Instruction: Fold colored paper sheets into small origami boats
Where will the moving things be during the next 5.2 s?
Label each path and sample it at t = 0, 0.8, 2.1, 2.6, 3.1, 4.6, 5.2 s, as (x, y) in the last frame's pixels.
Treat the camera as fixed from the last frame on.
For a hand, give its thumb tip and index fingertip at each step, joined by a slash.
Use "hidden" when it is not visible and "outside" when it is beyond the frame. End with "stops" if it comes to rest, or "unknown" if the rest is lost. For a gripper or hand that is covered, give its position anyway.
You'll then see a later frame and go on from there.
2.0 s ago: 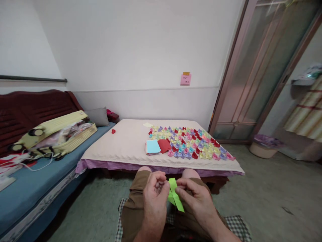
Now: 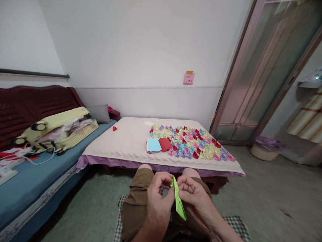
lime green origami paper: (178, 199) (180, 202) (179, 188) (181, 187) (178, 187) (179, 188) (182, 184)
left hand: (174, 185)/(173, 184) (172, 180)/(175, 189) (171, 181)/(167, 179) (170, 184)/(177, 188) (166, 183)/(172, 182) (179, 187)/(176, 185) (175, 191)/(177, 193)
right hand: (179, 193)/(179, 185) (180, 197)/(179, 189) (190, 189)/(187, 186) (191, 192)/(190, 195) (192, 196)/(184, 196) (182, 187)/(182, 186) (192, 193)/(188, 197)

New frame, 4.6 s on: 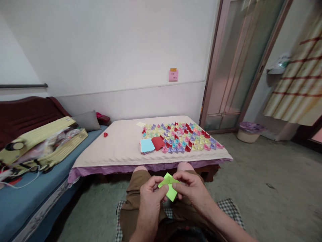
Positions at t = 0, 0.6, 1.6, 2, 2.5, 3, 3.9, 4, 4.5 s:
lime green origami paper: (169, 186) (171, 182) (172, 175) (164, 177) (167, 180) (167, 187) (168, 186) (168, 185) (171, 190)
left hand: (169, 185)/(167, 182) (166, 189)/(168, 190) (172, 188)/(166, 176) (160, 180)/(162, 182) (163, 177)/(164, 177) (163, 184)/(165, 184) (169, 187)/(164, 179) (170, 187)/(168, 186) (166, 183)/(167, 190)
right hand: (172, 184)/(172, 183) (180, 188)/(177, 193) (179, 176)/(184, 178) (178, 172)/(179, 176) (171, 178)/(172, 182) (174, 186)/(169, 187) (176, 182)/(175, 190) (177, 183)/(176, 191) (175, 185)/(176, 194)

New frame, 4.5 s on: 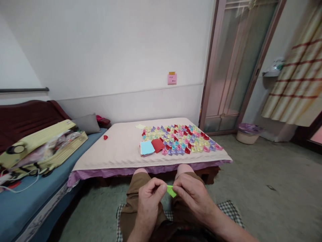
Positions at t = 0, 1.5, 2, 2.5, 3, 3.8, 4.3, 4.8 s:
lime green origami paper: (171, 191) (172, 183) (171, 189) (171, 185) (169, 182) stops
left hand: (166, 184)/(167, 191) (171, 189)/(173, 196) (172, 189)/(170, 189) (176, 196)/(171, 182) (164, 186)/(168, 180) (164, 184)/(167, 188) stops
right hand: (175, 186)/(176, 194) (177, 185)/(176, 190) (174, 188)/(175, 192) (174, 182)/(168, 178) (171, 178)/(169, 176) (169, 183)/(167, 184) (168, 185)/(167, 185) (167, 185)/(167, 185)

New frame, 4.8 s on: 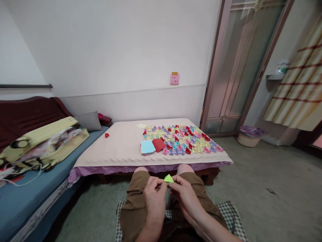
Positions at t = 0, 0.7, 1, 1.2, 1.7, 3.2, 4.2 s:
lime green origami paper: (169, 179) (169, 180) (170, 179) (170, 182) (171, 187) (172, 195) (172, 194)
left hand: (164, 183)/(167, 187) (164, 184)/(167, 186) (167, 185)/(170, 186) (165, 186)/(170, 188) (169, 187)/(167, 184) (170, 194)/(171, 185) (167, 193)/(169, 184)
right hand: (168, 183)/(168, 183) (171, 185)/(170, 183) (172, 183)/(171, 183) (172, 184)/(172, 185) (173, 188)/(173, 188) (174, 196)/(175, 195) (176, 191)/(176, 194)

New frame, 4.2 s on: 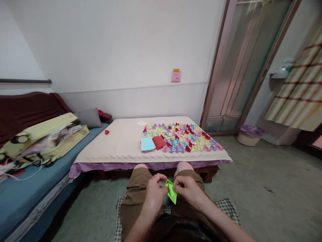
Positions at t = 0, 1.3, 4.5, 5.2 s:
lime green origami paper: (171, 191) (160, 176) hidden hidden
red paper sheet: (158, 142) (158, 142) (162, 135) (158, 132)
left hand: (167, 190)/(169, 181) (159, 176)/(159, 180) (160, 145)/(161, 146) (153, 134)/(154, 137)

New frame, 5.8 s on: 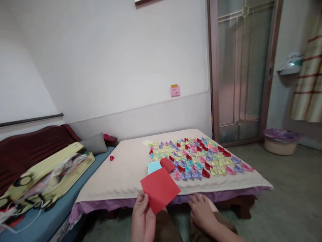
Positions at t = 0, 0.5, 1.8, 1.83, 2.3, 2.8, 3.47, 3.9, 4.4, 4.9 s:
red paper sheet: (160, 189) (176, 218) (177, 238) (178, 238) outside outside outside outside outside outside
left hand: (147, 193)/(145, 192) outside/(161, 232) outside outside/(155, 236) outside outside outside outside outside outside
right hand: (190, 214)/(187, 211) (191, 225)/(194, 230) outside/(199, 220) outside/(199, 214) outside/(197, 220) outside/(197, 221) outside outside outside outside

